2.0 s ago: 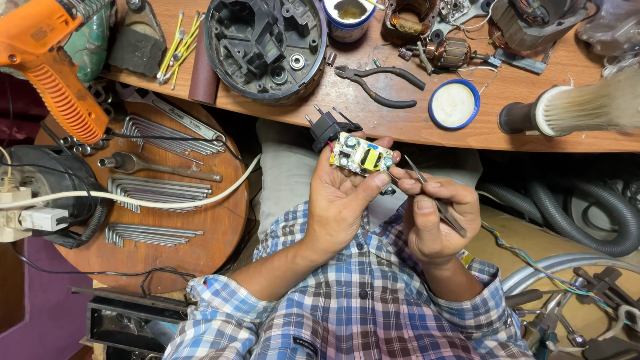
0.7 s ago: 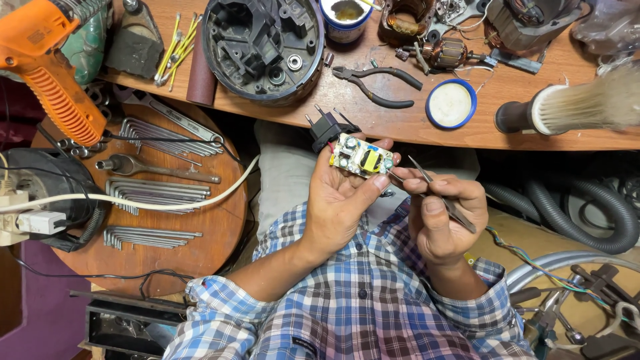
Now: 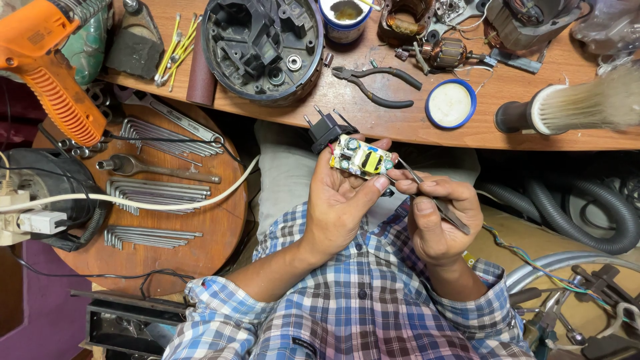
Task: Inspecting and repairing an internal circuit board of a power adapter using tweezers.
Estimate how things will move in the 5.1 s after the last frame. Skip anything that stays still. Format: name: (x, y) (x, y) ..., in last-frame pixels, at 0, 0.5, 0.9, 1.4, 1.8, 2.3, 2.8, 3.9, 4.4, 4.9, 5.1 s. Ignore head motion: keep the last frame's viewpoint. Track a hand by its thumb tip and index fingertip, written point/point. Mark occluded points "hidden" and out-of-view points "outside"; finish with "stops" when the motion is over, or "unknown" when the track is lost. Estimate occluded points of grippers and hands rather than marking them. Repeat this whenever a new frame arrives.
left hand: (384, 182)/(360, 137) (384, 182)/(361, 138) (384, 178)/(362, 138) (384, 178)/(360, 137) (381, 178)/(361, 137) (367, 166)/(363, 137) (385, 183)/(363, 137) (388, 183)/(367, 143) (388, 187)/(370, 143) (384, 193)/(376, 144) (383, 189)/(376, 150)
right hand: (418, 202)/(427, 193) (411, 201)/(420, 198) (406, 202)/(414, 199) (425, 207)/(434, 199) (429, 205)/(437, 197) (421, 209)/(437, 197) (415, 204)/(429, 196) (407, 204)/(418, 202) (411, 201)/(423, 198) (431, 201)/(440, 188) (435, 198)/(445, 184)

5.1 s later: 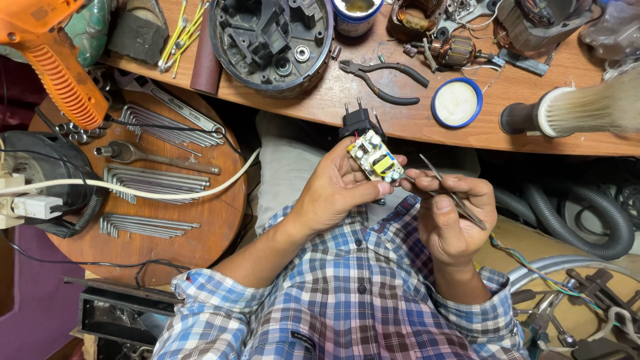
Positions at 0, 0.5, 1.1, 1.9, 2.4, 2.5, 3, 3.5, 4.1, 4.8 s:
metal tweezers: (449, 195) (446, 197) (436, 191) (432, 199) (434, 199) (432, 201) (426, 205) (416, 209) (431, 202) (430, 201)
right hand: (439, 199)/(450, 184) (435, 197)/(443, 185) (426, 195)/(433, 183) (421, 201)/(429, 196) (420, 200)/(431, 197) (418, 200)/(428, 198) (409, 203)/(417, 202) (398, 208)/(403, 209) (418, 204)/(425, 199) (416, 202)/(424, 199)

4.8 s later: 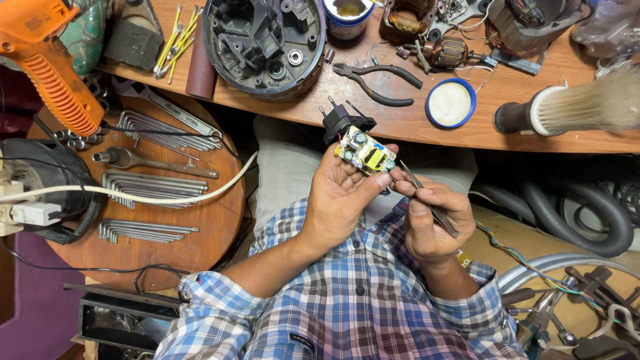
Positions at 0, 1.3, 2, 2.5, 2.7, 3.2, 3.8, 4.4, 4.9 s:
power adapter circuit board with black plug: (366, 152) (363, 152) (365, 157) (372, 159) (379, 163) (395, 173) (386, 199) (371, 192) (377, 188)
metal tweezers: (427, 200) (448, 182) (443, 175) (425, 180) (437, 172) (449, 169) (433, 190) (514, 164) (461, 162)
left hand: (386, 178)/(370, 146) (372, 171)/(367, 144) (370, 176)/(367, 147) (377, 181)/(372, 151) (378, 188)/(377, 163) (351, 205)/(362, 181) (388, 218)/(391, 163) (385, 208)/(381, 168) (377, 197)/(378, 163)
right hand: (413, 202)/(421, 199) (423, 184)/(442, 166) (411, 163)/(410, 162) (382, 182)/(394, 150) (390, 184)/(399, 154) (401, 191)/(409, 164) (396, 212)/(392, 186) (490, 162)/(487, 139) (452, 171)/(441, 157)

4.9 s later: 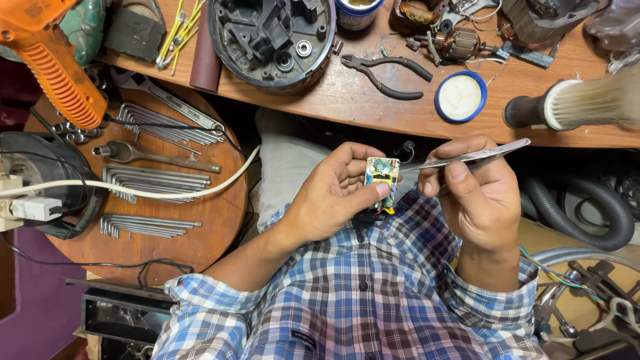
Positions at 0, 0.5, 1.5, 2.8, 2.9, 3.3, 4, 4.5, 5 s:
metal tweezers: (466, 158) (460, 158) (452, 149) (445, 150) (445, 150) (441, 152) (450, 153) (451, 153) (440, 147)
left hand: (380, 193)/(381, 158) (384, 191)/(391, 158) (389, 201)/(394, 162) (389, 200)/(395, 167) (389, 202)/(396, 168) (388, 204)/(396, 172) (387, 198)/(397, 165) stops
right hand: (456, 167)/(446, 153) (442, 171)/(449, 148) (435, 157)/(441, 142) (427, 160)/(432, 146) (427, 161)/(433, 147) (423, 164)/(426, 147) (435, 162)/(439, 148) (433, 161)/(438, 147) (421, 158)/(428, 145)

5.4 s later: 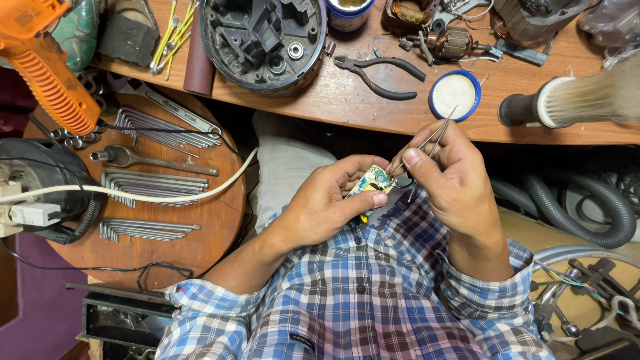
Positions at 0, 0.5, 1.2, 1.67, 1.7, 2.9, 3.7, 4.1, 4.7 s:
metal tweezers: (426, 145) (438, 148) (443, 149) (440, 150) (440, 149) (441, 150) (442, 154) (435, 148) (431, 150)
right hand: (410, 157)/(415, 149) (424, 158)/(425, 145) (426, 159)/(430, 144) (423, 159)/(429, 146) (423, 159)/(429, 146) (428, 162)/(431, 146) (425, 165)/(432, 150) (417, 161)/(423, 148) (415, 165)/(419, 153)

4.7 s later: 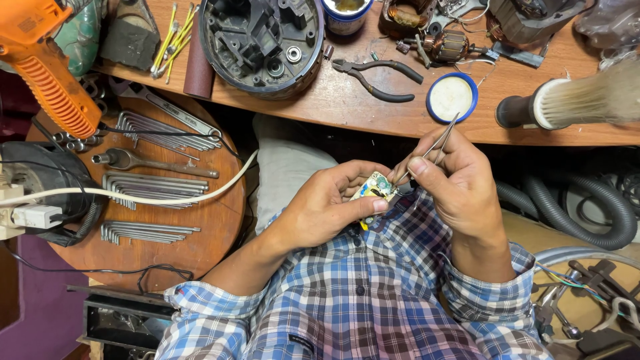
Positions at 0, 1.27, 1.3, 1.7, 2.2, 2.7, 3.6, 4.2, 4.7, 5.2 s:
power adapter circuit board with black plug: (373, 194) (378, 194) (378, 194) (379, 194) (379, 193) (379, 191) (378, 195) (377, 193) (395, 257) (374, 195)
metal tweezers: (431, 151) (441, 151) (441, 151) (441, 151) (442, 153) (445, 155) (447, 158) (464, 161) (592, 227) (439, 198)
left hand: (380, 209)/(389, 180) (383, 203)/(393, 173) (383, 203)/(393, 173) (383, 202)/(393, 174) (384, 202)/(394, 172) (386, 205)/(393, 171) (387, 211)/(395, 178) (383, 212)/(394, 171) (402, 288)/(419, 230) (390, 216)/(382, 176)
right hand: (414, 166)/(418, 155) (427, 162)/(431, 149) (427, 163)/(431, 148) (427, 162)/(430, 149) (430, 162)/(432, 150) (428, 166)/(434, 152) (430, 173)/(438, 157) (455, 166)/(459, 152) (580, 214)/(577, 189) (403, 199)/(407, 179)

